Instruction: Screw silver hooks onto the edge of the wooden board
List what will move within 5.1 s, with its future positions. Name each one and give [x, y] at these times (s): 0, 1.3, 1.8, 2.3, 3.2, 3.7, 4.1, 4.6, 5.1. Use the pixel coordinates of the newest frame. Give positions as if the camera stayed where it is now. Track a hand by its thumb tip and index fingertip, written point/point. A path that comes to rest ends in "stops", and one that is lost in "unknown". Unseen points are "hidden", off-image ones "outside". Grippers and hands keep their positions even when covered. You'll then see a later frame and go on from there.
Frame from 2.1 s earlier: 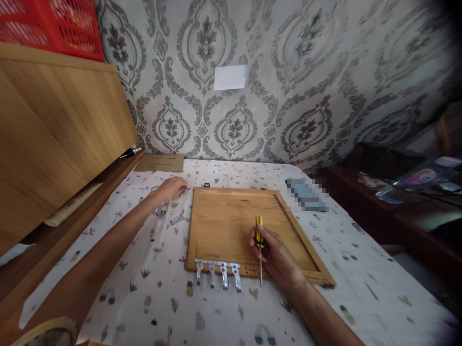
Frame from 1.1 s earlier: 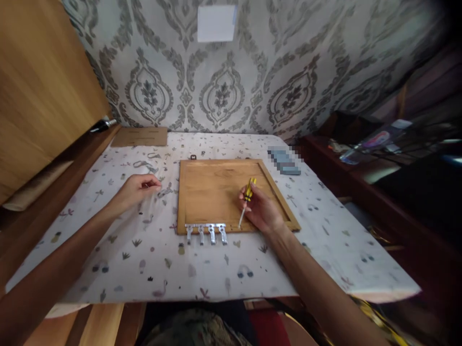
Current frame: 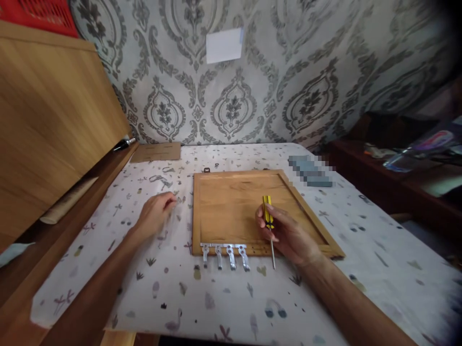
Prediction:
yellow and black screwdriver: [269, 223] [271, 223] [272, 220] [272, 219] [269, 218] [257, 232] [245, 261] [299, 313] [273, 260]
silver metal hook: [177, 206] [177, 206] [177, 206] [177, 206] [179, 211] [181, 212] [217, 245] [268, 298] [265, 269]
left hand: [173, 202]/[171, 207] [156, 203]/[152, 204] unknown
right hand: [264, 205]/[259, 216] [263, 205]/[261, 215] [265, 202]/[264, 214] [266, 204]/[263, 214] [263, 203]/[261, 214] [240, 220]/[246, 235] [215, 260]/[221, 256] [259, 300]/[262, 307] [257, 269]/[258, 269]

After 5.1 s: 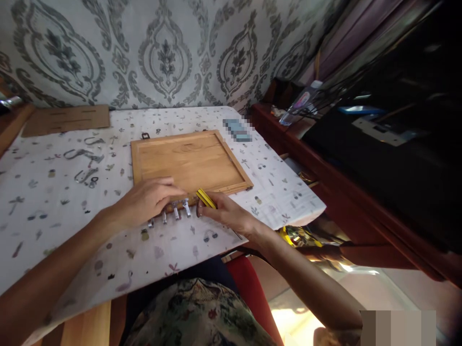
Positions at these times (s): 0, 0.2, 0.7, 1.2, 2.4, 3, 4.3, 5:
yellow and black screwdriver: [206, 200] [204, 197] [203, 197] [213, 206] [214, 205] [214, 205] [207, 218] [206, 218]
left hand: [168, 193]/[186, 197] [171, 194]/[187, 198] [180, 201]/[187, 206] [176, 202]/[189, 205] [173, 200]/[190, 203] [173, 199]/[190, 202] stops
right hand: [195, 211]/[197, 211] [194, 210]/[195, 209] [196, 206]/[201, 208] [200, 210]/[203, 213] [200, 208]/[202, 213] [200, 208]/[203, 213] [209, 217]/[196, 207] [209, 219]/[197, 210]

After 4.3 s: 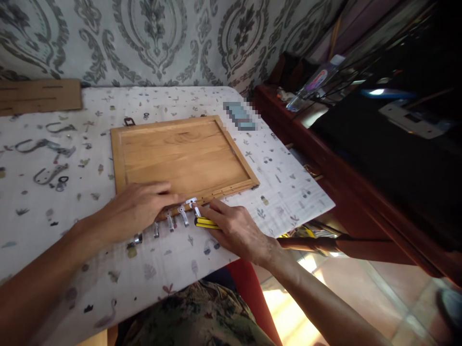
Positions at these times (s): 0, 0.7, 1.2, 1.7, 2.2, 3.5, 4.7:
yellow and black screwdriver: [206, 223] [205, 223] [218, 213] [209, 222] stops
left hand: [165, 199]/[182, 200] [166, 201]/[184, 202] [175, 204]/[176, 212] [165, 202]/[183, 207] [178, 196]/[177, 203] [192, 196]/[189, 205] [174, 199]/[187, 205]
right hand: [209, 222]/[193, 210] [208, 225]/[194, 213] [219, 214]/[197, 203] [210, 220]/[193, 207] stops

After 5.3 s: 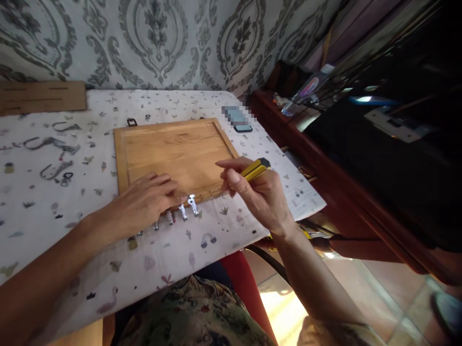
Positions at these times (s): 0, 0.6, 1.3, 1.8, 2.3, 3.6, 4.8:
yellow and black screwdriver: [247, 175] [218, 180] [208, 177] [218, 181] [216, 181] [211, 172] [209, 171]
right hand: [220, 173]/[212, 172] [194, 176]/[197, 189] [180, 175]/[196, 190] [191, 175]/[203, 192] [190, 176]/[200, 190] [196, 175]/[195, 174] [188, 172]/[200, 177]

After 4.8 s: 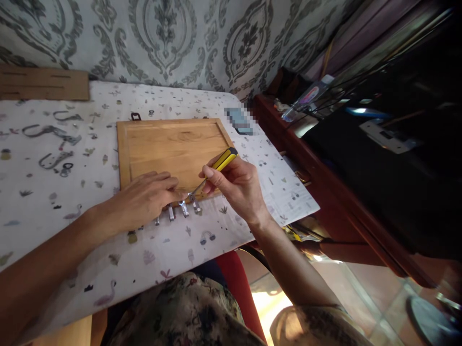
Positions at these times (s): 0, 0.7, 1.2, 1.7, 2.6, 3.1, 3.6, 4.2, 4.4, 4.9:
yellow and black screwdriver: [216, 168] [209, 169] [186, 178] [199, 183] [199, 183] [198, 184] [201, 190] [200, 189] stops
right hand: [197, 168]/[205, 174] [198, 171]/[205, 181] [181, 187]/[189, 188] [190, 191]/[204, 193] [187, 192]/[200, 195] [187, 192]/[202, 195] [187, 194]/[206, 196] [180, 191]/[204, 196] [183, 191]/[203, 196] [185, 192]/[204, 195]

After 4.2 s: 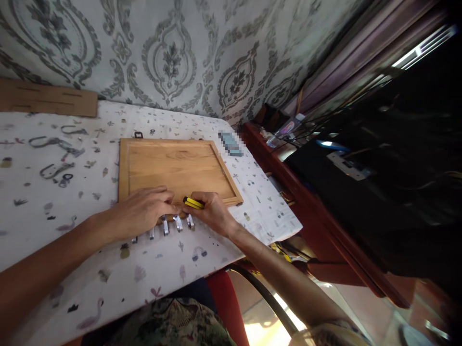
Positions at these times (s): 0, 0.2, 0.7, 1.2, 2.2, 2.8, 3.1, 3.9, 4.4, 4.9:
yellow and black screwdriver: [194, 204] [195, 201] [192, 201] [195, 201] [218, 185] [214, 187] [212, 188] [210, 189] stops
right hand: [176, 205]/[198, 210] [178, 205]/[197, 210] [180, 206]/[198, 210] [176, 203]/[197, 210] [222, 170]/[215, 187] [214, 176]/[211, 190] [202, 184]/[202, 186] [193, 194]/[198, 185] [197, 192]/[201, 187] [197, 191]/[205, 185]

